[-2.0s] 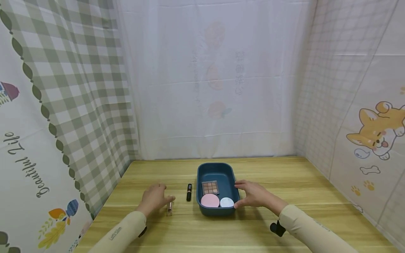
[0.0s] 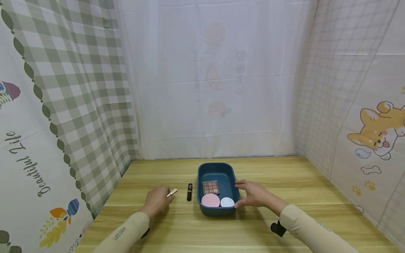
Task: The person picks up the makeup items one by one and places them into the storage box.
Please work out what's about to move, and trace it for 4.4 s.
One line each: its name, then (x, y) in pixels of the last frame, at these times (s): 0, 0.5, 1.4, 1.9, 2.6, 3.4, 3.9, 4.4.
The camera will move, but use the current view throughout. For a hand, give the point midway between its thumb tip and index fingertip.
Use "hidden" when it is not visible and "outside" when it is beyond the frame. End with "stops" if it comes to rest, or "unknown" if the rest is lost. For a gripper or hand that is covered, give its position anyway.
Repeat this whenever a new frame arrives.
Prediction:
rose-gold lipstick tube: (171, 193) (173, 185) (186, 172) (200, 171) (211, 176) (220, 181) (223, 185) (225, 191)
left hand: (174, 198) (175, 188) (188, 176) (202, 174) (213, 179) (222, 184) (225, 188) (228, 194)

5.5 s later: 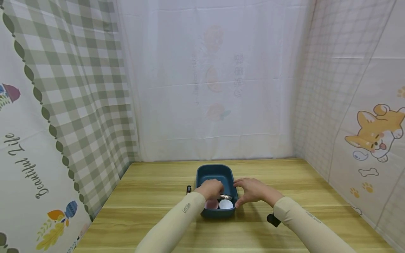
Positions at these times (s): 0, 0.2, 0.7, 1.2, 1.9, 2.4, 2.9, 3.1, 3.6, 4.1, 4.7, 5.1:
rose-gold lipstick tube: (225, 197) (224, 196) (223, 188) (228, 191) stops
left hand: (225, 197) (224, 197) (224, 192) (227, 189) (212, 175) (198, 174) (191, 184) (192, 190) (192, 194) (192, 195) (189, 194) (188, 194)

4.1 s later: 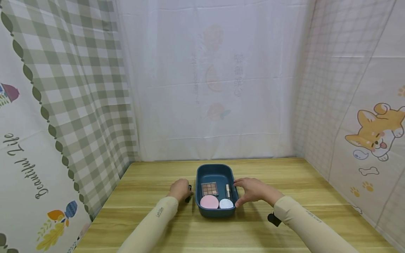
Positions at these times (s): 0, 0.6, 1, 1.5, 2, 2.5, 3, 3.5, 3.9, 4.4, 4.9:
black lipstick tube: (189, 193) (191, 189) (190, 190) (187, 186) (186, 179) (188, 174) (194, 168) (207, 164) (219, 163) (223, 165) (222, 170)
left hand: (193, 194) (189, 193) (188, 194) (187, 191) (185, 185) (188, 180) (194, 175) (206, 172) (217, 170) (225, 172) (224, 175)

